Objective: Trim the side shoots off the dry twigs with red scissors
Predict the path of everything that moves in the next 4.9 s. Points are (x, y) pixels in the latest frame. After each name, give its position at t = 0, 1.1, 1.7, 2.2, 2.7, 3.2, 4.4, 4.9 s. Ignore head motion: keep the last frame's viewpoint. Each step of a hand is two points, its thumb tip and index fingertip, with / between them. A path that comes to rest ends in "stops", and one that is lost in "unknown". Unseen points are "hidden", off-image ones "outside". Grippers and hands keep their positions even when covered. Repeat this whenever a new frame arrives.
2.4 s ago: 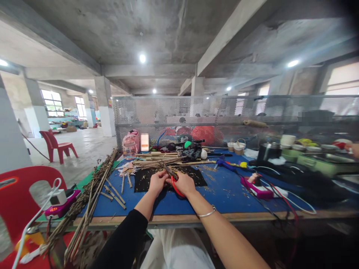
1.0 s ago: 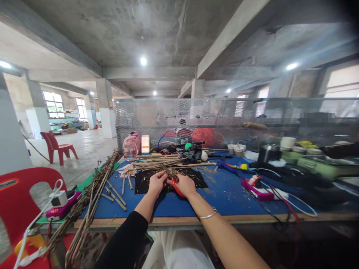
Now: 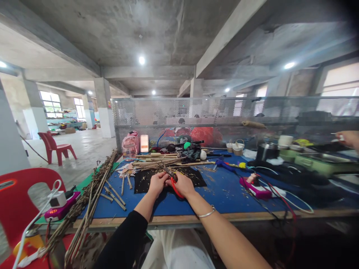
left hand: (170, 174)/(171, 176) (168, 174)/(170, 174) (168, 173)/(168, 172) (168, 173)/(170, 174) (168, 172)/(169, 174) (167, 173)/(165, 173) stops

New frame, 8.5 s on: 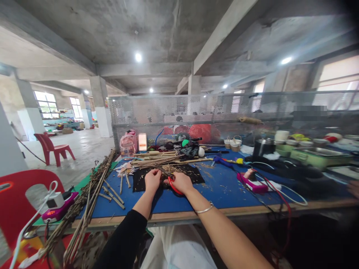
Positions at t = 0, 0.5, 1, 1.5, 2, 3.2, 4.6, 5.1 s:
red scissors: (169, 179) (182, 170) (193, 162) (191, 162) (191, 164) (190, 166) hidden (180, 161)
dry twig: (162, 173) (159, 159) hidden hidden hidden hidden hidden hidden
long dry twig: hidden hidden hidden hidden hidden hidden (192, 172) (176, 171)
left hand: (161, 172)/(162, 174) (148, 165)/(151, 162) (151, 164)/(154, 163) (153, 165)/(153, 162) (151, 160)/(150, 160) (153, 156)/(154, 158) (184, 182)/(182, 184) (176, 170)/(177, 175)

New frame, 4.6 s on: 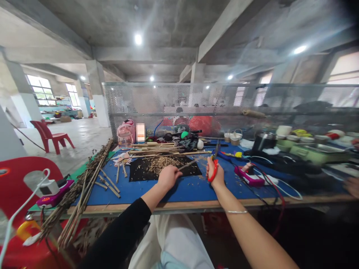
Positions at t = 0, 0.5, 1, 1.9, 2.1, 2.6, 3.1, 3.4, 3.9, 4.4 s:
red scissors: hidden (178, 153) (171, 160) (173, 163) (173, 164) stops
long dry twig: (190, 164) (173, 162) (172, 177) (168, 178) (168, 178) (169, 178) (170, 182) (170, 181) stops
left hand: (181, 173)/(179, 175) (173, 162)/(174, 166) (165, 154)/(167, 156) (168, 160)/(169, 163) stops

